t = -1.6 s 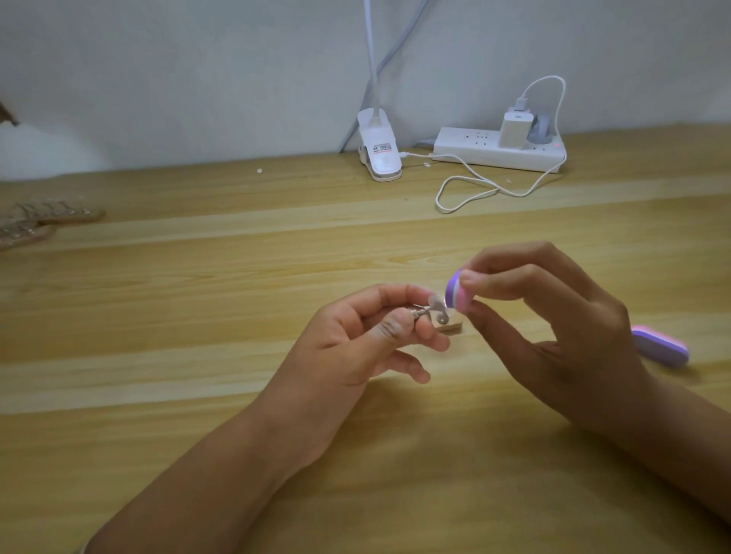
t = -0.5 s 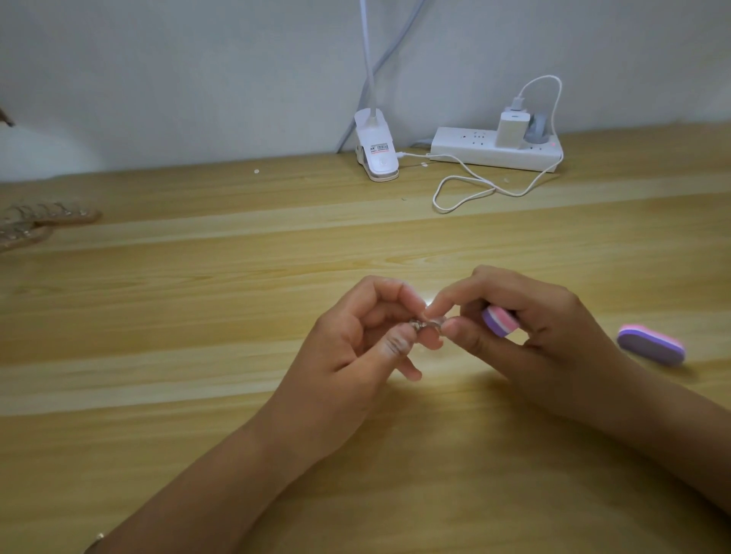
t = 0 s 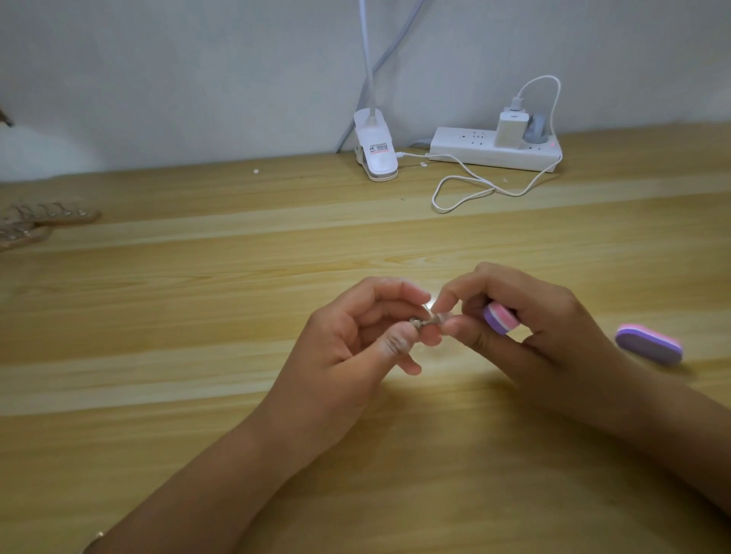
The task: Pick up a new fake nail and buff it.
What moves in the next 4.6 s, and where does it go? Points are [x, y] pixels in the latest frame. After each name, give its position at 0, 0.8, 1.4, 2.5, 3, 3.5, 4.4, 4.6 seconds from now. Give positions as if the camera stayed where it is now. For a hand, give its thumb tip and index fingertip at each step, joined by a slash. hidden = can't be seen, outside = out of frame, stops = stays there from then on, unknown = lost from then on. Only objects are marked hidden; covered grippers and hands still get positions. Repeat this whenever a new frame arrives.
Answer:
pink and purple nail buffer: [500, 316] [529, 319] [530, 309] [493, 321] [484, 337] [506, 322] [516, 342] [503, 307]
fake nail on metal holder: [429, 321] [448, 336] [437, 321] [420, 314] [417, 333] [412, 328] stops
fake nail on metal holder: hidden [422, 310] [422, 310] [422, 310] [422, 310] [433, 326] [433, 330] [420, 319]
left hand: [413, 326]/[429, 299] [431, 354]/[443, 335] [413, 313]/[430, 312] [394, 355]/[385, 333] [398, 360]/[395, 338] [397, 359]/[394, 338] [435, 339]/[442, 333] [427, 327]/[433, 318]
right hand: [445, 318]/[437, 308] [460, 330]/[473, 332] [446, 337]/[439, 290] [424, 320]/[417, 300] [419, 340]/[414, 320] [438, 329]/[433, 310] [432, 349]/[432, 321] [453, 329]/[441, 287]

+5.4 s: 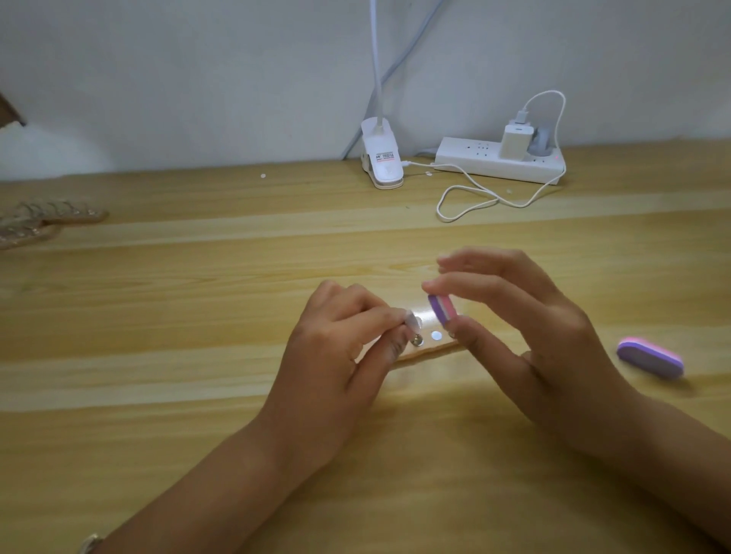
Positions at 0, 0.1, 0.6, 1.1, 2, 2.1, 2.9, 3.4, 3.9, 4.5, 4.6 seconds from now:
pink and purple nail buffer: [442, 307] [440, 310] [413, 338] [422, 327] [431, 318] [419, 332] [420, 333] [412, 347] [431, 323] [431, 323] [426, 327]
left hand: [406, 319]/[415, 327] [405, 320]/[414, 324] [395, 324]/[408, 326] [399, 326]/[412, 325] [396, 321]/[407, 325] [390, 322]/[403, 324] [394, 324]/[405, 323] [397, 322]/[406, 321] [401, 323]/[408, 326] stops
right hand: [451, 314]/[432, 283] [450, 319]/[431, 283] [441, 327]/[417, 316] [449, 318]/[425, 307] [456, 310]/[437, 301] [445, 322]/[424, 316] [456, 316]/[429, 310] [442, 329]/[418, 320] [456, 312]/[437, 305] [454, 313]/[434, 305] [449, 317]/[429, 306]

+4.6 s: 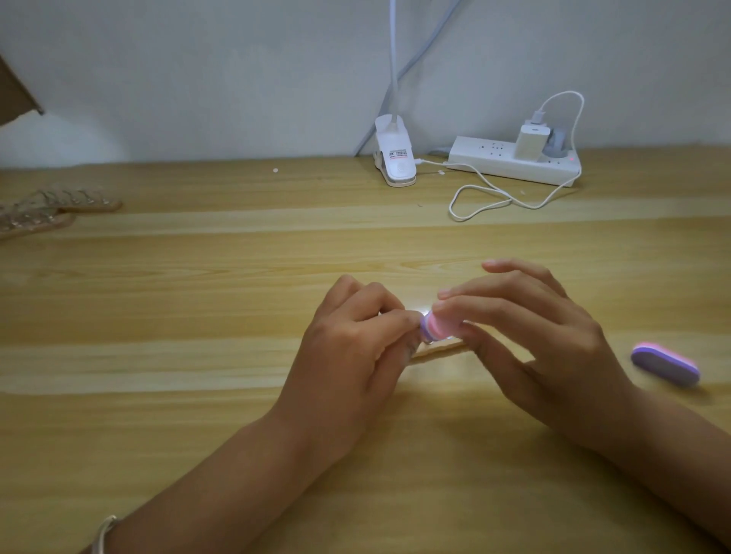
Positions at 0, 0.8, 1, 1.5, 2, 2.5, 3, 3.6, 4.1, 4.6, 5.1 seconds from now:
pink and purple nail buffer: [439, 326] [443, 321] [427, 346] [447, 323] [444, 326] [431, 344] [460, 308] [452, 317] [451, 314] [439, 342] [459, 317]
left hand: [415, 324]/[425, 324] [409, 324]/[420, 325] [408, 327]/[420, 320] [409, 325]/[420, 326] [412, 322]/[420, 326] [408, 323]/[420, 326] [418, 319]/[431, 335] [421, 323]/[432, 336] [419, 322]/[432, 338] [431, 330]/[443, 342] [433, 328]/[444, 340]
right hand: [463, 315]/[443, 304] [467, 317]/[444, 306] [454, 330]/[430, 319] [469, 319]/[450, 306] [465, 319]/[446, 312] [454, 329]/[437, 323] [477, 307]/[465, 294] [471, 317]/[454, 305] [469, 312]/[452, 301] [457, 333]/[440, 321] [474, 316]/[457, 310]

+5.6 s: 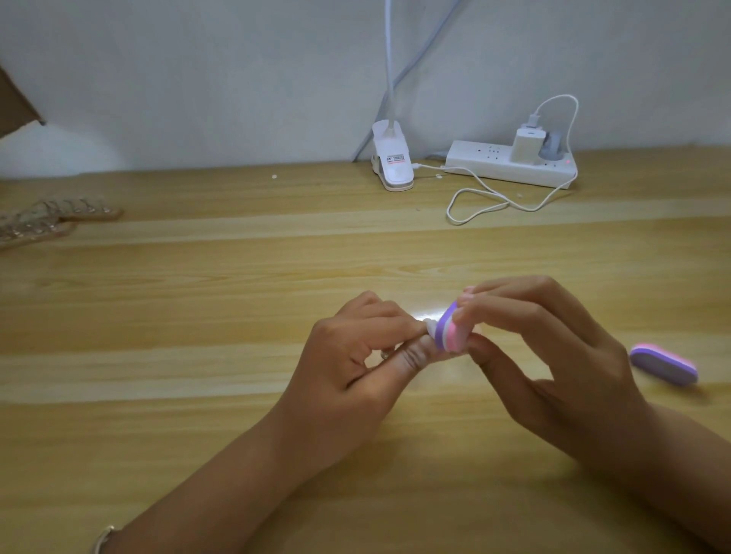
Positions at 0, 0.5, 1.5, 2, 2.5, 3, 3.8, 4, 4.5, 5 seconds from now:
pink and purple nail buffer: [453, 327] [448, 336] [457, 327] [451, 329] [443, 354] [453, 322] [449, 333] [456, 325] [456, 319] [432, 358]
left hand: [434, 336]/[438, 354] [434, 340]/[434, 370] [423, 340]/[429, 385] [416, 335]/[400, 370] [428, 346]/[412, 378] [417, 331]/[399, 363] [418, 343]/[399, 373] [428, 336]/[409, 376] [434, 339]/[417, 384] [438, 348]/[447, 381]
right hand: [472, 327]/[457, 310] [468, 327]/[455, 318] [473, 322]/[459, 311] [468, 324]/[455, 310] [462, 342]/[442, 327] [475, 318]/[455, 301] [471, 327]/[443, 315] [473, 317]/[455, 305] [472, 315]/[462, 299] [459, 346]/[439, 325]

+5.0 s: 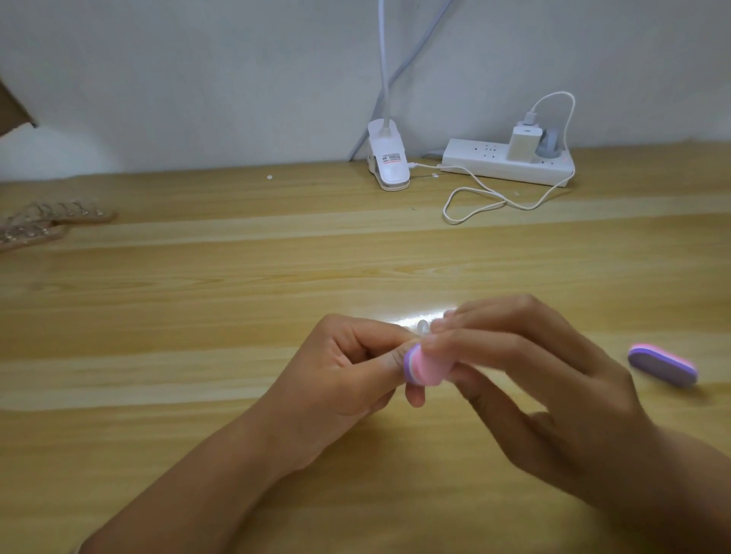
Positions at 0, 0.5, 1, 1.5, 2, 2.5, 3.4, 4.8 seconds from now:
pink and purple nail buffer: [426, 362] [430, 358] [446, 331] [421, 360] [470, 295] [428, 365] [436, 363] [445, 339]
left hand: [431, 352]/[441, 385] [431, 349]/[441, 389] [431, 348]/[433, 390] [433, 357]/[427, 395] [426, 345]/[432, 390] [424, 346]/[430, 390] [419, 346]/[397, 374] [428, 340]/[436, 357]
right hand: [454, 349]/[433, 328] [455, 346]/[431, 336] [468, 326]/[447, 316] [443, 345]/[421, 330] [483, 292]/[467, 280] [453, 344]/[428, 334] [455, 347]/[438, 335] [467, 332]/[444, 323]

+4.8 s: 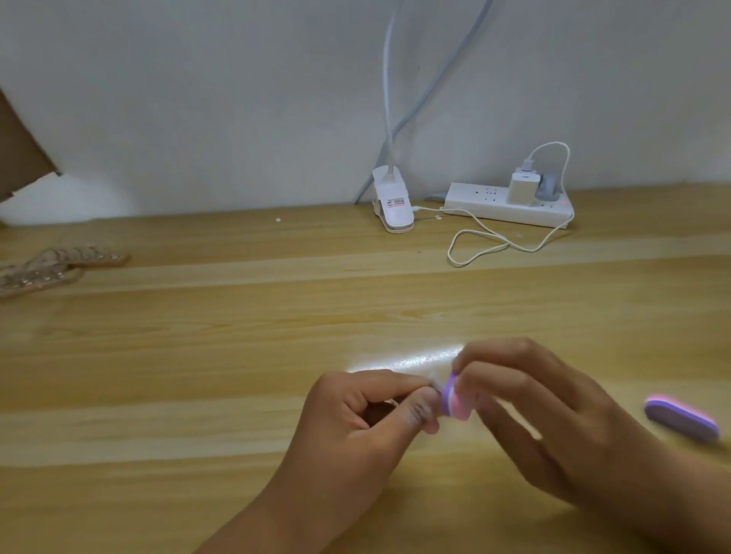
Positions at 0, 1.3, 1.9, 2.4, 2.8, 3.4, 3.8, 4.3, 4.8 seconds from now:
pink and purple nail buffer: [457, 394] [431, 414] [442, 394] [455, 386] [452, 398] [449, 392] [431, 416] [450, 387] [456, 374]
fake nail on metal holder: [436, 392] hidden hidden [446, 408] [435, 414] [432, 406] [431, 399] [430, 391] [435, 385]
left hand: [441, 398]/[449, 415] [442, 405]/[440, 422] [439, 408]/[434, 422] [442, 416]/[448, 433] [439, 406]/[447, 422] [441, 407]/[442, 429] [439, 402]/[456, 399] [432, 390]/[452, 413] [430, 392]/[449, 412]
right hand: [479, 385]/[455, 377] [464, 394]/[429, 387] [470, 387]/[440, 372] [482, 376]/[453, 374] [479, 383]/[449, 380] [474, 380]/[445, 371] [466, 395]/[435, 393] [473, 382]/[450, 368] [479, 369]/[457, 361]

